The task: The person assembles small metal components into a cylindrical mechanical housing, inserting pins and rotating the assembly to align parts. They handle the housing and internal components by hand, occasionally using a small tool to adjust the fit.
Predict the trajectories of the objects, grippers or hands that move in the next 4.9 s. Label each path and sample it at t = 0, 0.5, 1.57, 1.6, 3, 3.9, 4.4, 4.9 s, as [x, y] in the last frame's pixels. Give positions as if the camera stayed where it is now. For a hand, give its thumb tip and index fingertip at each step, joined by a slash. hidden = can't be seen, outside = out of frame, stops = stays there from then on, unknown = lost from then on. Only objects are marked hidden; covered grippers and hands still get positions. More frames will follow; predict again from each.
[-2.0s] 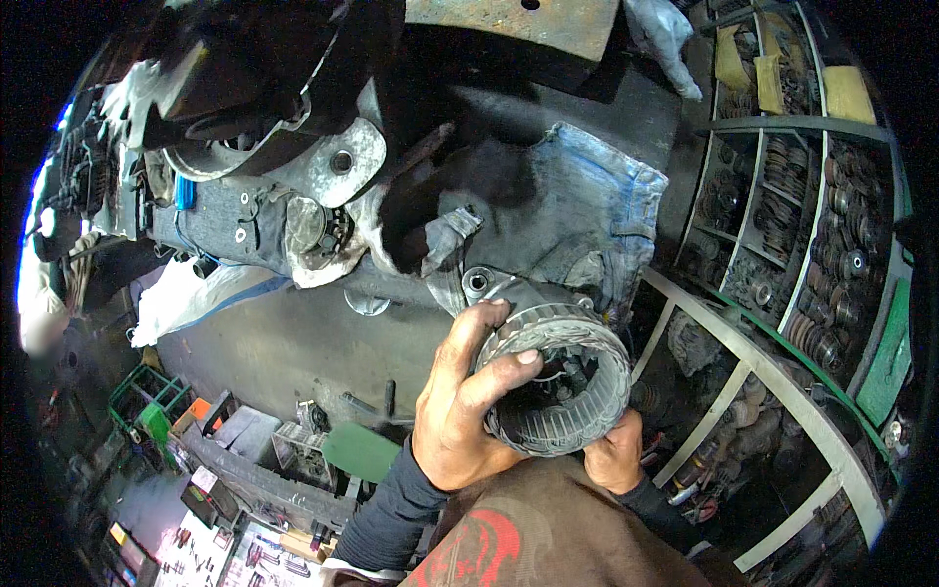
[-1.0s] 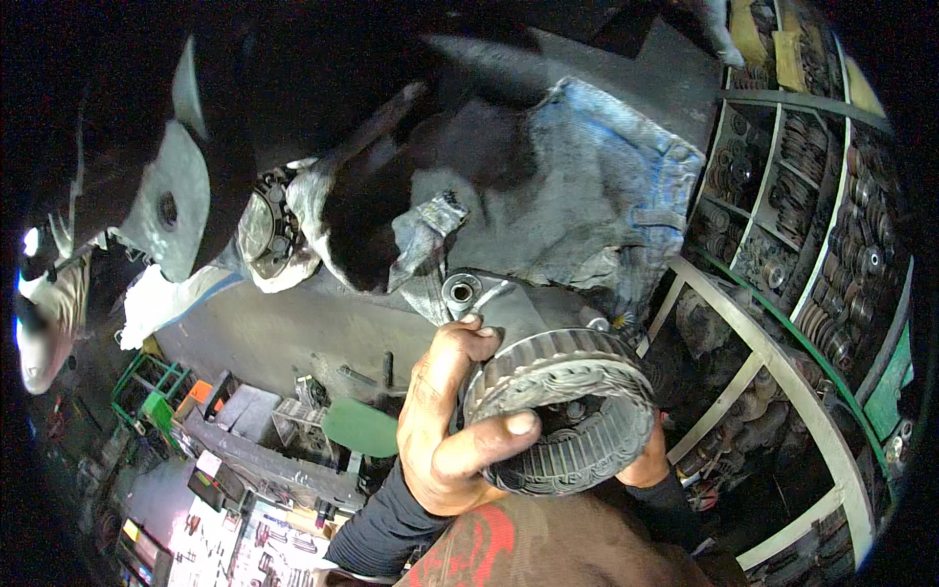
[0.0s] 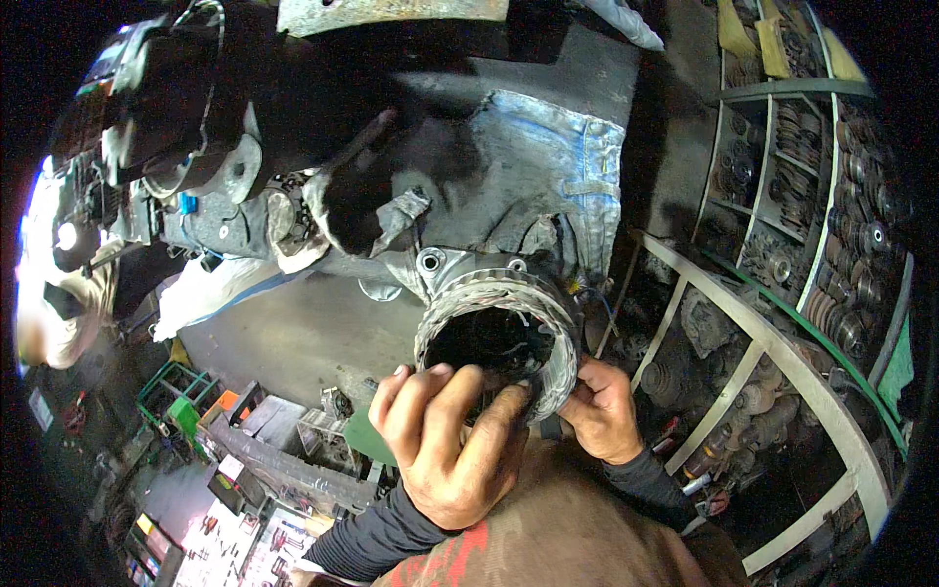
alternator housing with stator: [496, 332] [500, 333] [527, 342] [526, 341] [525, 354] [499, 309] [488, 291] [465, 292]
left hand: [518, 429]/[510, 391] [509, 445]/[475, 399] [541, 400]/[433, 309] [540, 398]/[434, 307] [521, 433]/[457, 425] [532, 391]/[534, 352] [533, 368]/[523, 329] [525, 336]/[462, 271]
right hand: [549, 395]/[537, 381] [550, 385]/[542, 377] [564, 390]/[550, 388] [562, 390]/[550, 388] [561, 402]/[553, 386] [568, 386]/[554, 378] [573, 344]/[566, 339] [557, 335]/[569, 328]

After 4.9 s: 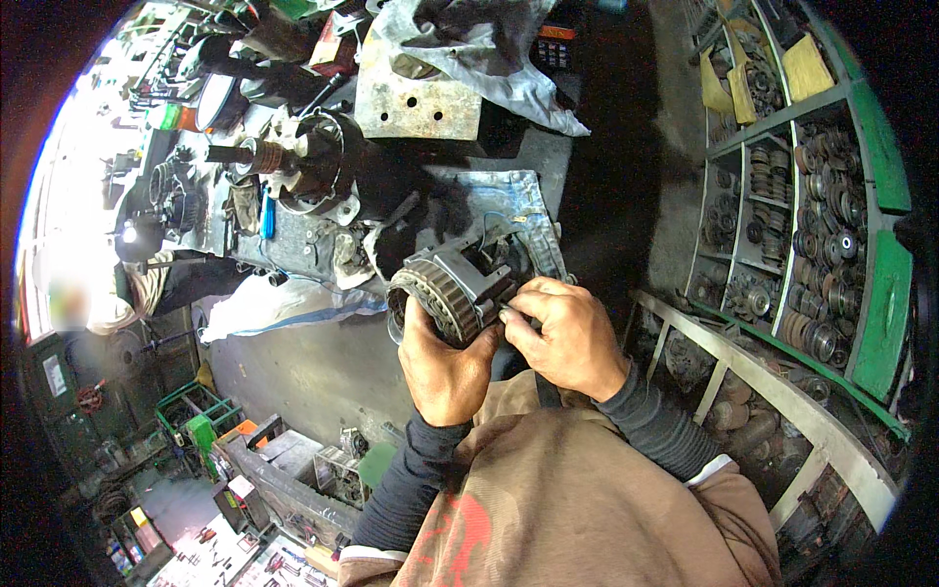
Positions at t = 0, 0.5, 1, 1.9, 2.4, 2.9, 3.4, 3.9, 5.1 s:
alternator housing with stator: [452, 291] [454, 291] [421, 324] [434, 324] [438, 327] [438, 323] [434, 327] [429, 329] [355, 376]
threaded terminal bolt: hidden hidden [454, 338] [466, 335] [469, 342] [473, 344] [464, 348] [454, 335] hidden
left hand: [490, 322]/[451, 279] [494, 326]/[453, 282] [459, 358]/[424, 313] [468, 354]/[435, 312] [471, 355]/[439, 318] [475, 357]/[434, 317] [468, 358]/[434, 320] [453, 355]/[438, 318] [384, 398]/[361, 367]
right hand: [504, 316]/[517, 317] [506, 318]/[520, 318] [470, 362]/[467, 320] [482, 350]/[472, 321] [476, 354]/[467, 331] [483, 362]/[470, 335] [478, 362]/[466, 337] [470, 352]/[455, 325] [383, 396]/[363, 381]

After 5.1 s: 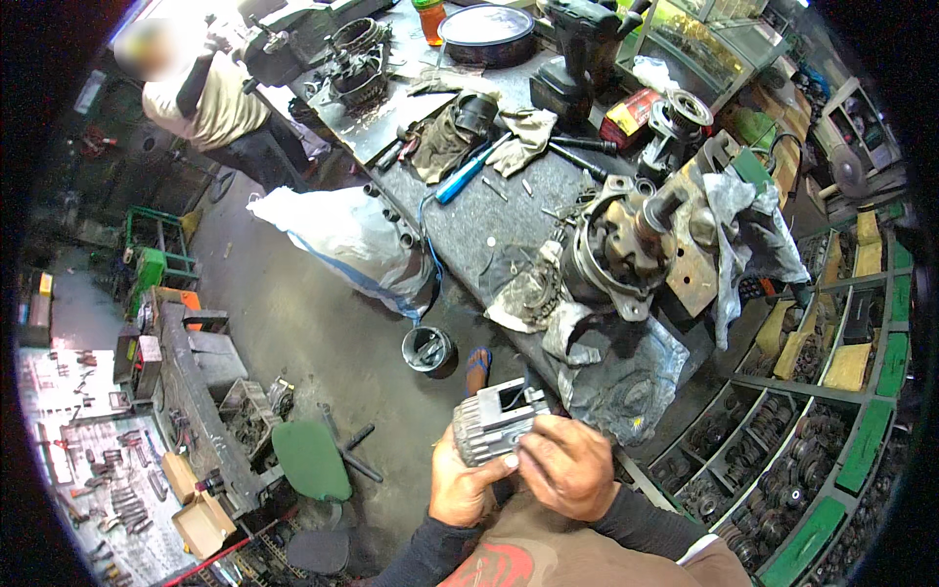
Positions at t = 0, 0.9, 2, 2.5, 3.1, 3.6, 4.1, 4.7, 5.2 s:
alternator housing with stator: [496, 420] [379, 285] [424, 245] [427, 242] [433, 240] [391, 231] [394, 244] [413, 224] [422, 233]
left hand: [518, 456]/[492, 410] [379, 311]/[378, 280] [434, 283]/[422, 240] [441, 274]/[428, 240] [443, 272]/[432, 238] [394, 258]/[391, 226] [394, 269]/[394, 239] [423, 254]/[417, 219] [436, 265]/[428, 226]
right hand: [521, 456]/[524, 438] [568, 235]/[577, 223] [465, 273]/[463, 259] [456, 281]/[462, 248] [450, 270]/[464, 251] [543, 259]/[554, 237] [583, 232]/[586, 238] [434, 238]/[433, 224] [445, 251]/[446, 225]

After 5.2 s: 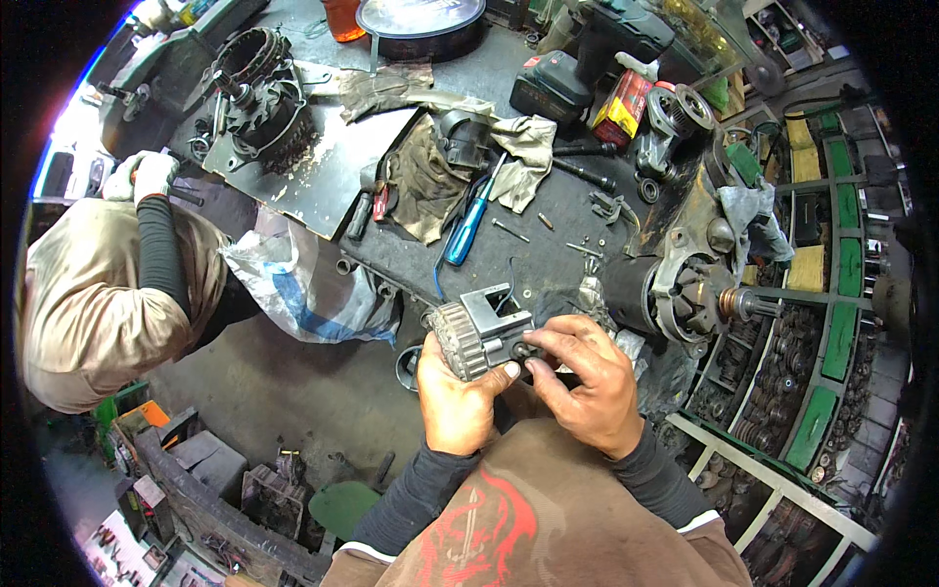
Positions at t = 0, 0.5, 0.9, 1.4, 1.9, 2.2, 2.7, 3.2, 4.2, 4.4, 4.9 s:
alternator housing with stator: [478, 332] [460, 349] [423, 366] [429, 354] [444, 347] [452, 349] [481, 339] [487, 349] stops
small dark metal washer: [524, 349] [485, 362] [443, 377] [451, 367] [474, 362] [485, 362] [523, 361] hidden hidden hidden hidden
small silver washer: [527, 292] [527, 292] [527, 292] [527, 292] hidden hidden hidden [536, 377] hidden hidden hidden
left hand: [516, 367]/[479, 319] [484, 381]/[451, 333] [445, 398]/[417, 355] [452, 384]/[420, 341] [477, 377]/[443, 332] [485, 379]/[450, 335] [517, 377]/[477, 326] [522, 383]/[486, 336] [529, 382]/[497, 334] stops
right hand: [539, 363]/[536, 338] [595, 249]/[592, 240] [598, 219]/[598, 217] [563, 248]/[564, 237] [535, 298]/[536, 291] [546, 303]/[550, 289] [555, 382]/[560, 367] [548, 384]/[549, 367] [554, 384]/[553, 362] stops

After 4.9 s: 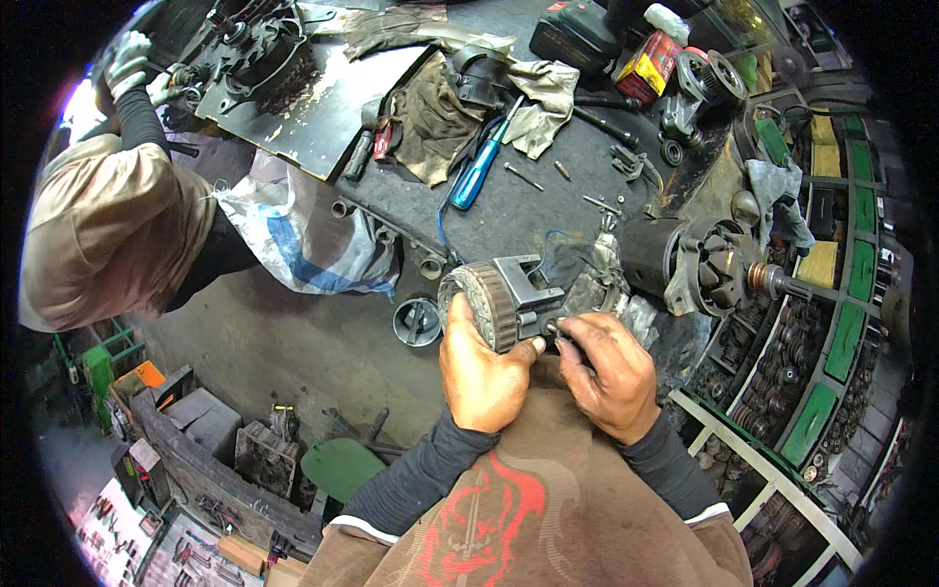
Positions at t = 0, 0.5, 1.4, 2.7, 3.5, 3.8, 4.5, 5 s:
right hand: [564, 351]/[566, 320] [563, 351]/[567, 324] [553, 345]/[564, 317] [542, 347]/[563, 343] [600, 343]/[591, 327] [586, 351]/[580, 339] [568, 353]/[562, 332] [567, 346]/[575, 329]

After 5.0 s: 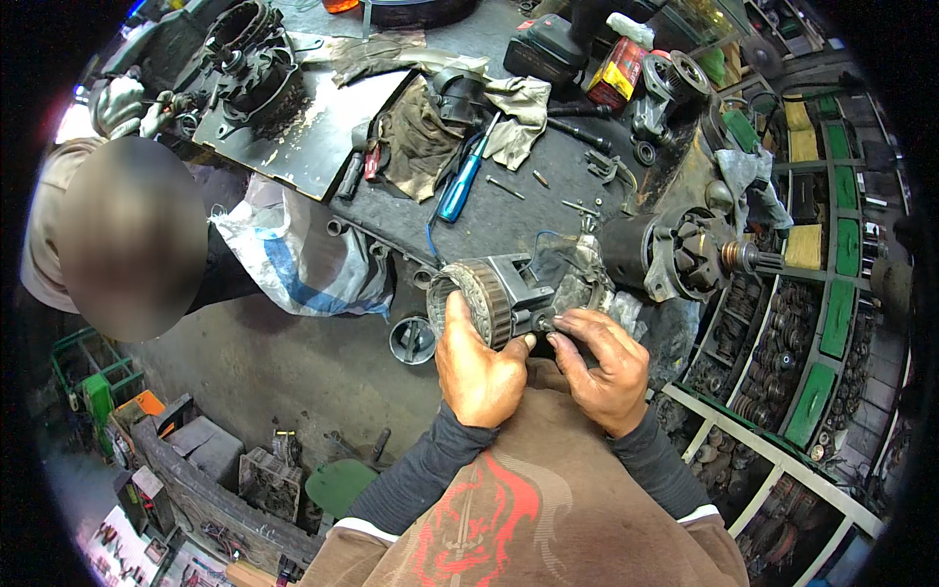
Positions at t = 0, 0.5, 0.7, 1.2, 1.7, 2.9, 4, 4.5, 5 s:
alternator housing with stator: [486, 299] [492, 301] [491, 300] [490, 299] [490, 296] [472, 280] [409, 295] [444, 286] [458, 299]
black socket extension: [580, 110] [580, 110] [580, 110] [580, 110] [580, 110] [580, 110] [570, 131] [544, 326] [562, 363]
left hand: [520, 338]/[489, 293] [526, 336]/[488, 300] [522, 340]/[491, 299] [519, 335]/[486, 294] [521, 332]/[487, 290] [510, 317]/[475, 276] [444, 325]/[399, 290] [482, 323]/[444, 285] [487, 341]/[461, 295]
right hand: [556, 340]/[562, 323] [559, 342]/[566, 327] [554, 344]/[564, 330] [543, 322]/[569, 339] [539, 334]/[563, 324] [532, 312]/[555, 307] [613, 161]/[616, 151] [573, 357]/[573, 326] [576, 383]/[591, 365]

